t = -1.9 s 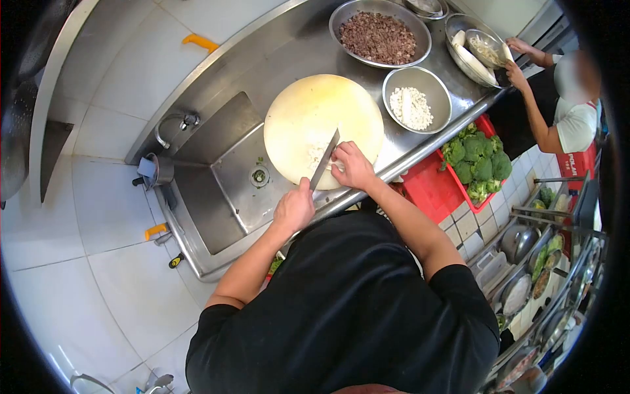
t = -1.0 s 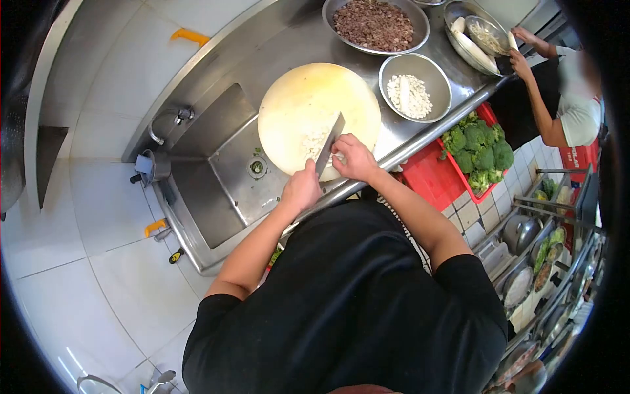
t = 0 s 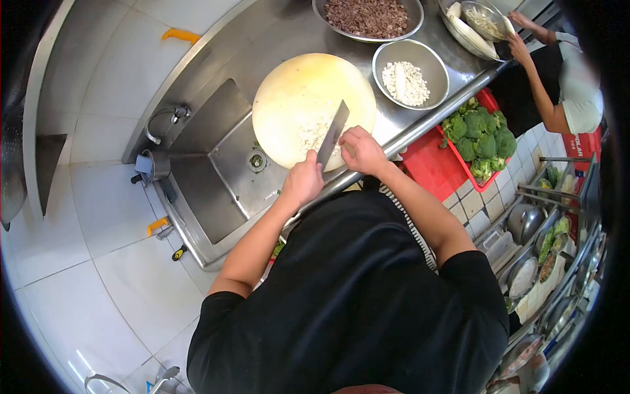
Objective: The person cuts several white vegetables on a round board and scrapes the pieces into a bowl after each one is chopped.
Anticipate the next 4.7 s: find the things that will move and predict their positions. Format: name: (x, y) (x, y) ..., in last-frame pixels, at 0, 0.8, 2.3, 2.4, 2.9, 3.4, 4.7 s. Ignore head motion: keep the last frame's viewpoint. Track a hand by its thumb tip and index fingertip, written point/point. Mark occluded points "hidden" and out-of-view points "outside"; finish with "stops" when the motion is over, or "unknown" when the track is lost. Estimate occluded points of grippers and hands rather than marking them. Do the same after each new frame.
steel cleaver with wooden handle: (331, 138) (285, 158) (388, 91) (394, 89) (320, 130) (289, 154) (293, 130)
pile of diced white vegetable: (314, 133) (307, 131) (400, 77) (403, 71) hidden hidden hidden
left hand: (319, 166)/(311, 161) (257, 178)/(258, 168) (398, 98)/(393, 96) (400, 98)/(394, 94) (311, 153)/(312, 157) (289, 173)/(292, 177) (283, 166)/(279, 156)
right hand: (346, 146)/(344, 144) (309, 121)/(318, 95) (392, 68)/(415, 52) (394, 66)/(415, 49) (387, 65)/(389, 55) (311, 123)/(308, 121) (396, 81)/(401, 81)

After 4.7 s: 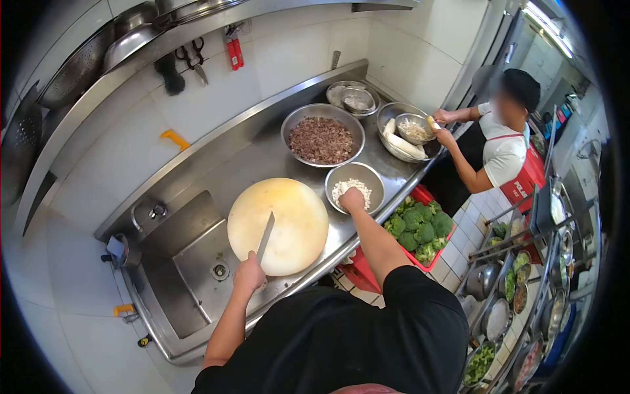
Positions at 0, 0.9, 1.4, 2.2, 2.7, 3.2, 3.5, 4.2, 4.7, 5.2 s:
steel cleaver with wooden handle: (265, 239) (258, 248) (260, 256) (267, 251) (218, 247) (265, 254) (272, 252) (277, 247) (276, 251) (280, 246)
peeled white vegetable stalk: (344, 200) (284, 244) (281, 236) (291, 241) (310, 218) (278, 250) stops
left hand: (257, 267)/(253, 260) (256, 271)/(250, 270) (253, 273)/(250, 271) (258, 270)/(254, 269) (220, 272)/(216, 270) (258, 277)/(254, 275) (266, 276)/(262, 275) (270, 275)/(265, 272) stops
right hand: (343, 198)/(348, 197) (288, 247)/(285, 240) (281, 242)/(281, 228) (299, 248)/(297, 238) (307, 213)/(312, 200) (287, 240)/(285, 237) (287, 249)/(285, 246) (287, 249)/(283, 245) (291, 245)/(287, 244) (292, 244)/(287, 243)

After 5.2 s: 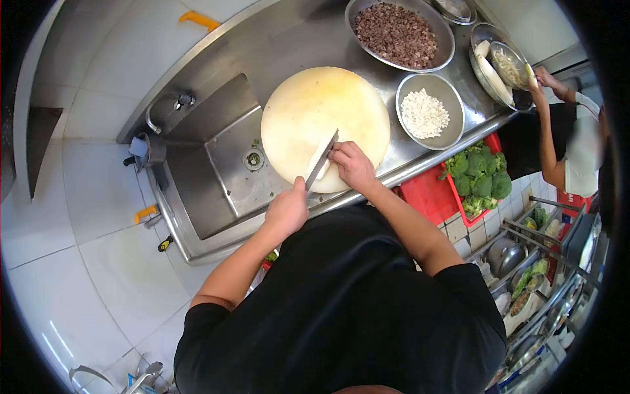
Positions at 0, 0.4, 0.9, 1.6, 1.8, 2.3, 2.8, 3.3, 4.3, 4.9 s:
steel cleaver with wooden handle: (321, 162) (324, 155) (323, 154) (322, 159) (317, 158) (287, 140) (301, 163) (310, 167) (315, 162) (315, 163)
peeled white vegetable stalk: (324, 164) (323, 163) (323, 163) (319, 151) (306, 138) (307, 149) stops
left hand: (304, 196)/(298, 191) (309, 187)/(303, 181) (308, 185)/(301, 179) (302, 189)/(297, 184) (298, 187)/(293, 182) (275, 167)/(269, 166) (288, 188)/(283, 185) (297, 196)/(291, 192) (303, 190)/(295, 186) (302, 192)/(294, 187)
right hand: (338, 159)/(332, 157) (339, 158)/(333, 155) (339, 158)/(334, 155) (340, 156)/(333, 153) (346, 155)/(344, 153) (322, 150)/(316, 142) (328, 158)/(324, 156) (331, 165)/(323, 161) stops

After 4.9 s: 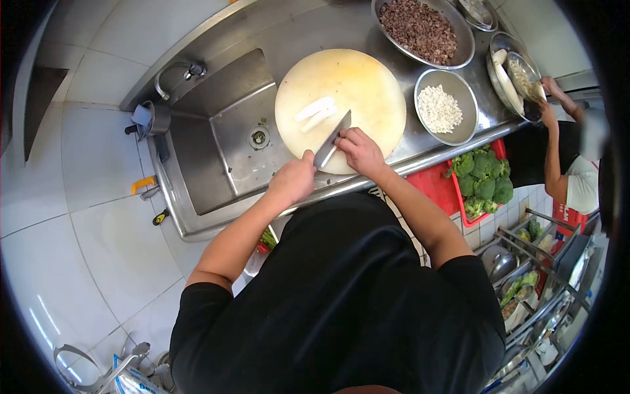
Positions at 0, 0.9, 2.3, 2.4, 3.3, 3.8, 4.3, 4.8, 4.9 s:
steel cleaver with wooden handle: (331, 143) (330, 146) (335, 143) (335, 142) (340, 149) (327, 130) (332, 166) (279, 153) (270, 140)
left hand: (314, 171)/(306, 165) (314, 174)/(307, 168) (315, 169)/(310, 163) (314, 170)/(309, 163) (321, 174)/(315, 168) (308, 164)/(303, 157) (309, 191)/(308, 176) (258, 179)/(252, 178) (255, 169)/(251, 170)
right hand: (344, 148)/(337, 142) (346, 147)/(339, 143) (345, 154)/(342, 147) (344, 153)/(343, 147) (349, 154)/(348, 151) (378, 140)/(378, 135) (345, 145)/(342, 134) (326, 144)/(316, 137) (325, 145)/(316, 142)

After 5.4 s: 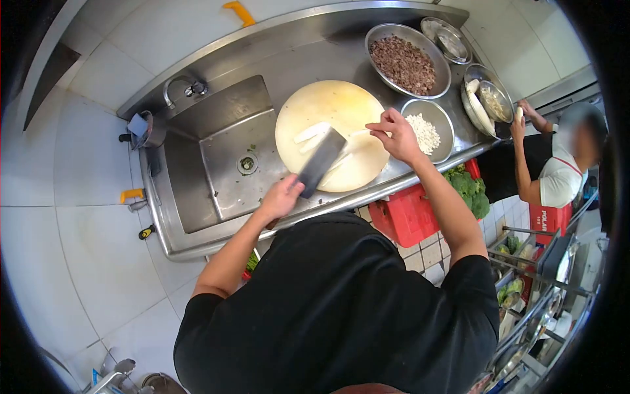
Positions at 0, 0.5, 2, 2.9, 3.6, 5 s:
steel cleaver with wooden handle: (320, 164) (325, 166) (340, 166) (336, 175) (326, 161) (333, 155)
peeled white vegetable stalk: (315, 141) (316, 151) (329, 154) (312, 134) (322, 162) (323, 159)
left hand: (301, 185)/(299, 182) (305, 186)/(302, 179) (319, 189)/(314, 182) (321, 188)/(315, 183) (308, 181)/(302, 175) (316, 175)/(308, 170)
right hand: (373, 134)/(368, 126) (345, 183)/(340, 173) (346, 175)/(344, 173) (329, 136)/(325, 129) (344, 174)/(342, 170) (340, 171)/(339, 169)

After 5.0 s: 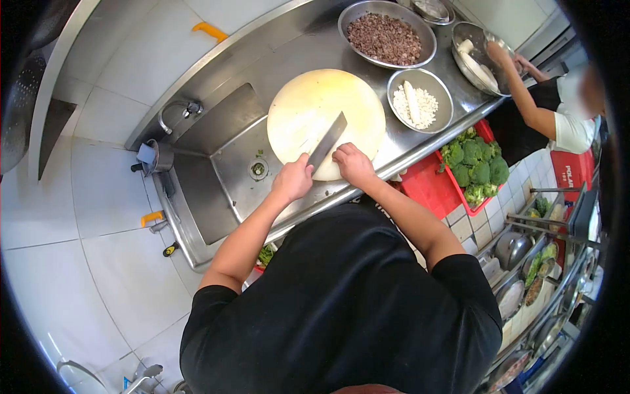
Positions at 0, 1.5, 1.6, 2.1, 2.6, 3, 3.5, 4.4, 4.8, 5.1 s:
steel cleaver with wooden handle: (325, 145) (308, 157) (307, 157) (321, 151) (324, 153) (323, 158) (321, 162) (284, 135) (280, 149) (296, 138)
peeled white vegetable stalk: (318, 151) (299, 143) (304, 143) (316, 147) (316, 147) (317, 149) (315, 146) (310, 145) (320, 143) (320, 143)
left hand: (310, 167)/(303, 164) (298, 176)/(293, 171) (297, 174)/(292, 169) (304, 180)/(300, 174) (307, 179)/(301, 173) (308, 180)/(302, 176) (307, 184)/(301, 180) (275, 164)/(269, 165) (272, 173)/(266, 167) (285, 164)/(280, 157)
right hand: (336, 159)/(335, 158) (305, 122)/(302, 120) (320, 139)/(316, 137) (333, 162)/(330, 157) (337, 159)/(334, 157) (340, 160)/(336, 158) (341, 160)/(337, 158) (315, 157)/(313, 132) (355, 175)/(348, 163) (370, 172)/(366, 168)

